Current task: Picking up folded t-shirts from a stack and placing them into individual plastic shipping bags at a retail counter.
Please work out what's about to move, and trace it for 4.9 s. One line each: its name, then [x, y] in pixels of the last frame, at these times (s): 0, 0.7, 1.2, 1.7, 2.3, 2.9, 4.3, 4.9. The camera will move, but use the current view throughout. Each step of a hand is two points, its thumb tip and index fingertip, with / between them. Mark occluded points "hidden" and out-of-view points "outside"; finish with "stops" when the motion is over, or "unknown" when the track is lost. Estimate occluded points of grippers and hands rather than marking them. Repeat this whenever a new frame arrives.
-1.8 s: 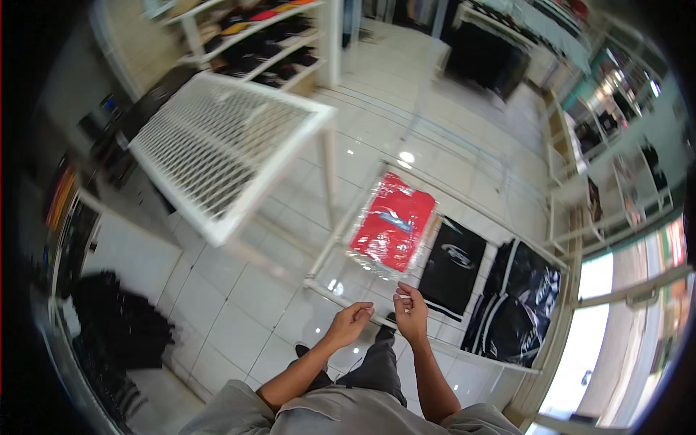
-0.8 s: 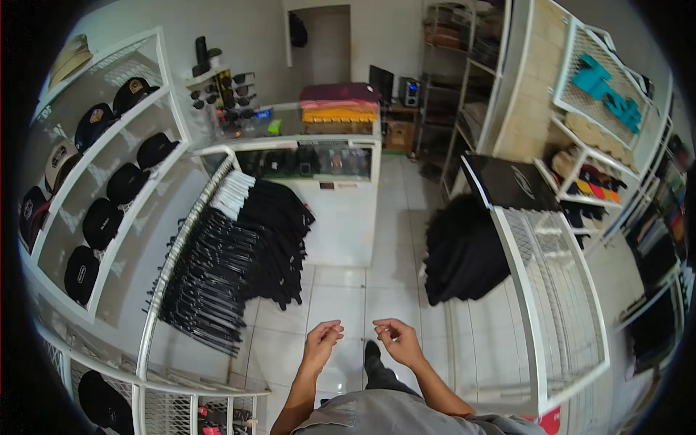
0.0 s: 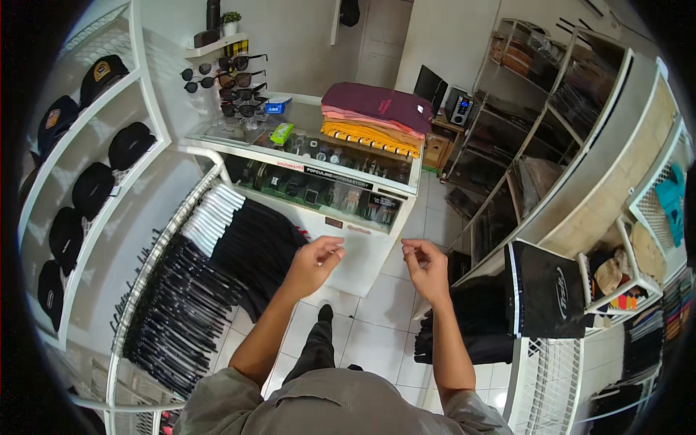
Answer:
maroon folded t-shirt: [377, 104] [371, 98] [376, 102] [385, 97] [369, 98] [354, 161] [463, 271] outside
left hand: [341, 254]/[341, 244] [324, 114]/[334, 98] [327, 100]/[331, 94] [335, 85]/[339, 79] [321, 97]/[321, 91] [303, 154]/[297, 152] [425, 237]/[434, 229] outside
right hand: [406, 248]/[404, 242] [384, 126]/[384, 116] [372, 127]/[386, 116] [364, 118]/[372, 103] [426, 131]/[420, 109] [410, 172]/[418, 162] [463, 337]/[485, 328] outside

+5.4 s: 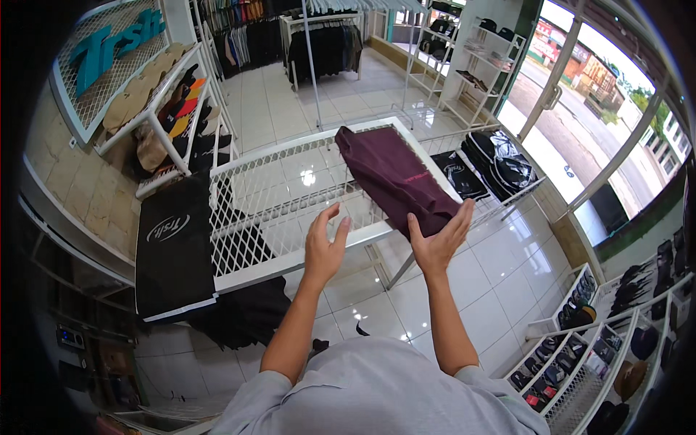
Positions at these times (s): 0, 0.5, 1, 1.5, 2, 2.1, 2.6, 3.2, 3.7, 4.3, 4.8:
maroon folded t-shirt: [398, 178] [381, 183] [381, 183] [381, 183] [381, 183] [381, 183] [381, 183] [381, 183] [387, 185] [383, 190] [393, 196]
black plastic shipping bag with logo: [174, 246] [174, 246] [174, 246] [172, 249] [174, 246] [173, 247] [179, 246] [277, 210] [282, 212] stops
left hand: [348, 217]/[336, 201] [295, 244]/[290, 233] [206, 293]/[199, 283] [195, 281]/[195, 278] [195, 281]/[193, 277] [195, 281]/[193, 277] [201, 285]/[185, 272] [282, 288]/[269, 258] [289, 283]/[277, 260] [366, 245]/[371, 248] [380, 251]/[374, 244]
right hand: [414, 214]/[469, 200] [352, 264]/[359, 248] [252, 282]/[252, 275] [213, 258]/[222, 259] [188, 255]/[206, 252] [188, 258]/[207, 244] [220, 227]/[221, 220] [345, 203]/[352, 191] [429, 199]/[444, 191] [434, 204]/[450, 200] [443, 209]/[442, 208]

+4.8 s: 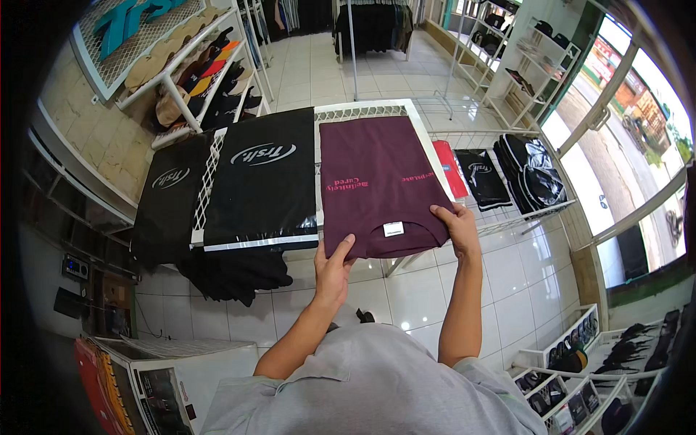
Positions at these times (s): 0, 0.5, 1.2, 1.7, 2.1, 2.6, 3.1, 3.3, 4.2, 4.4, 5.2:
maroon folded t-shirt: [378, 183] [373, 165] [380, 164] [351, 204] [280, 244] [284, 260] [272, 274] [266, 274] [296, 242] [286, 238] [262, 189]
black plastic shipping bag with logo: [262, 179] [262, 179] [262, 179] [262, 182] [265, 164] [271, 165] [269, 167] [269, 166] [261, 170] [258, 169] [234, 166]
left hand: [349, 238]/[347, 229] [391, 212]/[379, 206] [261, 236]/[260, 222] [242, 229]/[241, 223] [256, 209]/[260, 203] [259, 196]/[261, 197] [252, 190]/[251, 190] [253, 192]/[252, 191] [247, 209]/[246, 205] [248, 208]/[248, 204] [249, 188]/[248, 185]
right hand: [432, 207]/[434, 206] [397, 180]/[397, 152] [395, 186]/[397, 178] [388, 231]/[388, 217] [333, 293]/[320, 279] [347, 326]/[339, 314] [328, 334]/[318, 323] [322, 335]/[310, 323] [354, 280]/[345, 267] [339, 273]/[329, 261] [263, 202]/[261, 195]

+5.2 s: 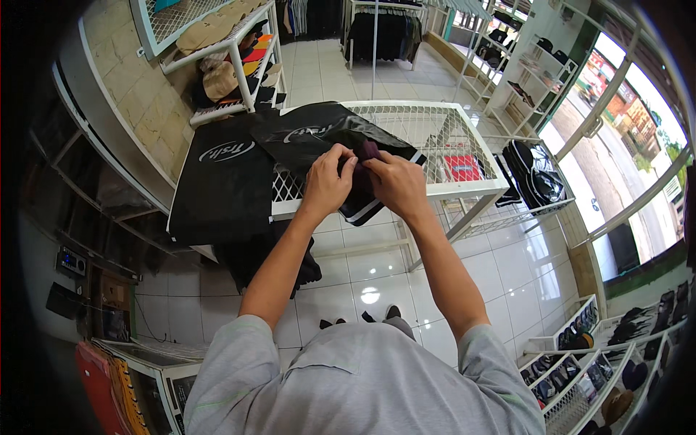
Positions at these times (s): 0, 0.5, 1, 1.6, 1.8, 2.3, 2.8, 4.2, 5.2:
maroon folded t-shirt: [367, 161] [367, 210] [366, 214] [342, 203] [343, 211] [348, 210] [362, 230] [365, 205] hidden
black plastic shipping bag with logo: [321, 141] [333, 150] [333, 158] [324, 155] [318, 159] [321, 159] [354, 165] [355, 156] [365, 189]
left hand: [353, 159]/[348, 157] [333, 185]/[322, 181] [313, 230]/[319, 223] [326, 233]/[332, 230] [319, 240]/[326, 239] [304, 236]/[304, 230] [308, 232]/[312, 232] [313, 200]/[309, 204] [327, 224]/[329, 220]
right hand: [369, 173]/[367, 166] [399, 175]/[406, 160] [383, 219]/[363, 205] [354, 190]/[341, 180] [371, 200]/[363, 186] [396, 175]/[401, 180] [418, 208]/[417, 216] [413, 192]/[414, 201] [412, 210]/[410, 214]

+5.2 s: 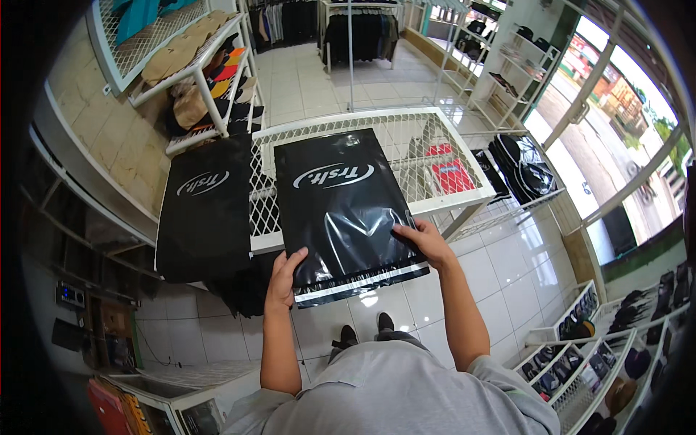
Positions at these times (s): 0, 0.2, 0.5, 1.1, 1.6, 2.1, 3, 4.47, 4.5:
black plastic shipping bag with logo: [345, 212] [348, 219] [363, 224] [541, 246] [551, 244] [536, 186] [491, 161] [483, 174] [482, 174]
left hand: [308, 252]/[311, 246] [312, 248]/[314, 243] [316, 239]/[315, 235] [509, 246]/[506, 239] [529, 237]/[526, 234] [521, 183]/[516, 183] [476, 187]/[468, 188] [464, 196]/[458, 201] [464, 196]/[459, 201]
right hand: [395, 229]/[394, 231] [394, 225]/[394, 229] [391, 220]/[394, 223] [549, 255]/[546, 256] [558, 257]/[556, 262] [551, 194]/[550, 198] [498, 181]/[499, 182] [495, 198]/[496, 203] [495, 197]/[496, 203]

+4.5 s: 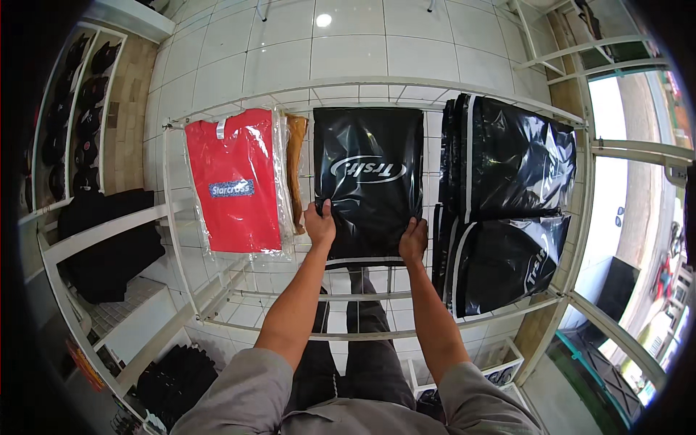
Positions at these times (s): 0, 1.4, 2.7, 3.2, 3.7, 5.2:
black plastic shipping bag with logo: [368, 185] [378, 188] outside hidden hidden hidden
left hand: [328, 201]/[319, 203] [337, 233]/[325, 221] [183, 415]/[179, 409] [161, 399]/[159, 396] [132, 391]/[131, 389] [101, 387]/[98, 388]
right hand: [413, 218]/[415, 223] [413, 237]/[435, 230] [162, 401]/[155, 397] [132, 375]/[129, 374] [103, 367]/[102, 367] [91, 368]/[84, 363]

